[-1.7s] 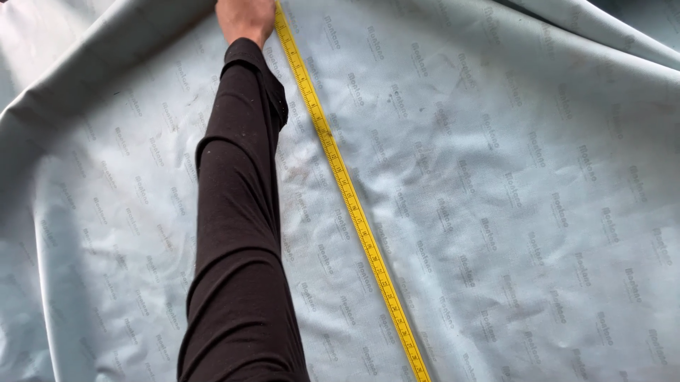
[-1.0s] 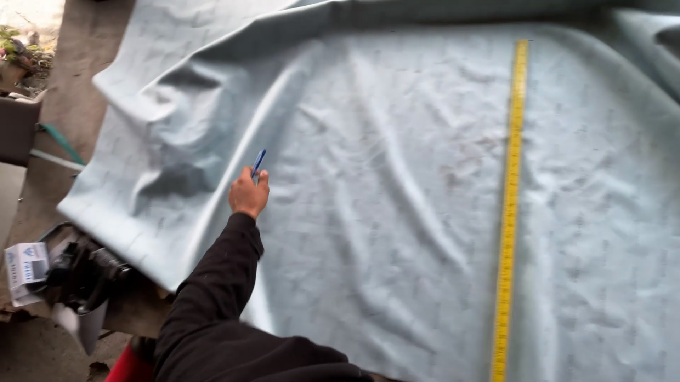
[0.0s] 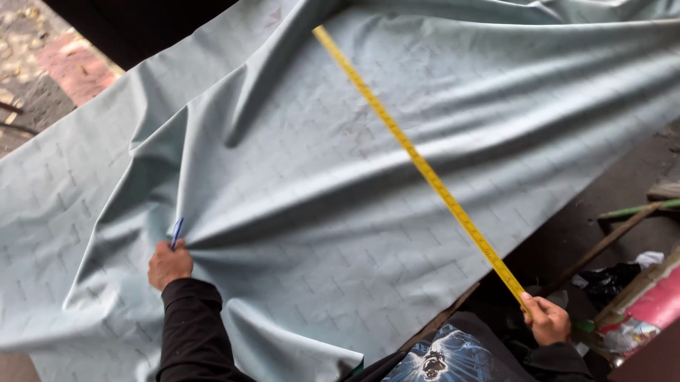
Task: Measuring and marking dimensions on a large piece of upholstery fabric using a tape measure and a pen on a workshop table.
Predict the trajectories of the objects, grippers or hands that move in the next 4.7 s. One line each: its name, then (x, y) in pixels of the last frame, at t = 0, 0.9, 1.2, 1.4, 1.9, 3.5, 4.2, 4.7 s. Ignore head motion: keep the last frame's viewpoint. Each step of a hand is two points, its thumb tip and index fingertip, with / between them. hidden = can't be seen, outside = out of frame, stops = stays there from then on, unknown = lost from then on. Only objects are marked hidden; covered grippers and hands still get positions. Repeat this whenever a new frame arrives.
long yellow ruler: (427, 173) (311, 169) (326, 199) (341, 202) (334, 197) (316, 166) stops
blue ballpoint pen: (176, 233) (360, 224) (387, 245) (412, 240) (415, 228) hidden (328, 62) (402, 105)
large light blue upholstery fabric: (329, 170) (380, 139) (380, 139) (380, 139) (380, 139) hidden (400, 89) (406, 74)
left hand: (178, 241)/(173, 248) (368, 231)/(364, 231) (395, 242)/(389, 247) (418, 239)/(414, 241) (415, 223)/(406, 223) unknown
right hand: (524, 292)/(521, 312) (506, 252)/(496, 242) (589, 166)/(586, 164) (606, 91)/(606, 86) outside unknown

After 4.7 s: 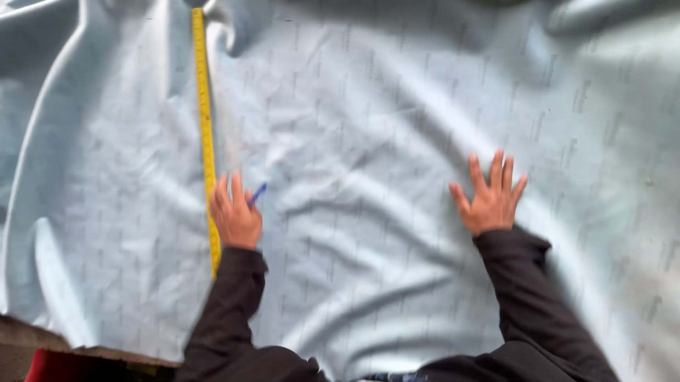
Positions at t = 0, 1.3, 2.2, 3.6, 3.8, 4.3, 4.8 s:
long yellow ruler: (209, 170) (375, 234) (403, 207) (410, 238) (397, 214) (411, 221) (404, 234)
blue ballpoint pen: (256, 196) (366, 356) (393, 321) (392, 343) (385, 334) (400, 326) (398, 326)
large light blue upholstery fabric: (313, 159) (316, 251) (328, 244) (314, 229) stops
left hand: (248, 194)/(237, 176) (358, 361)/(349, 339) (385, 333)/(381, 304) (378, 344)/(392, 331) (373, 338)/(382, 324) (392, 321)/(399, 300) (393, 320)/(401, 300)
right hand: (452, 184)/(473, 156) outside/(430, 380) outside outside outside outside outside

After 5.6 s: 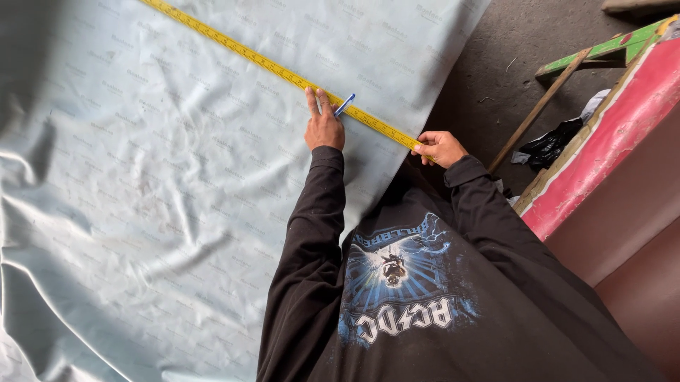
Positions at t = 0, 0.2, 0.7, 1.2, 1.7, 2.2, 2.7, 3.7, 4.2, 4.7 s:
long yellow ruler: (280, 71) (279, 70) (277, 66) (268, 61) (268, 61) (266, 62) (268, 63) (273, 69) (275, 64) (254, 56)
blue ballpoint pen: (343, 106) (344, 106) (343, 105) (342, 106) (343, 106) (342, 108) (341, 107) (334, 97) stops
left hand: (336, 107)/(320, 90) (336, 106)/(321, 90) (337, 105)/(321, 88) (339, 106)/(322, 89) (339, 106)/(322, 89) (338, 107)/(321, 90) (336, 107)/(320, 91) (324, 105)/(319, 88) (321, 99)/(315, 80) (320, 101)/(317, 86)
right hand: (414, 148)/(414, 145) (413, 147)/(413, 144) (414, 145)/(413, 145) (415, 146)/(414, 146) (416, 147)/(414, 147) (416, 146)/(414, 146) (417, 146)/(416, 144) (418, 145)/(418, 144) (426, 143)/(430, 142) (246, 33)/(237, 12)

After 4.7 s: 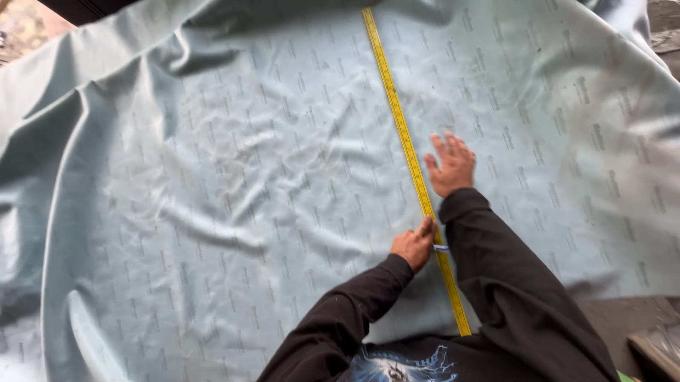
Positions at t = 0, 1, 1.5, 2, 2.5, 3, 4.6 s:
blue ballpoint pen: (439, 248) (336, 57) outside outside outside outside (307, 263)
left hand: (426, 239)/(433, 227) (346, 60)/(347, 61) outside/(359, 1) outside outside outside (313, 259)/(317, 257)
right hand: (427, 155)/(434, 138) (404, 144)/(403, 125) stops

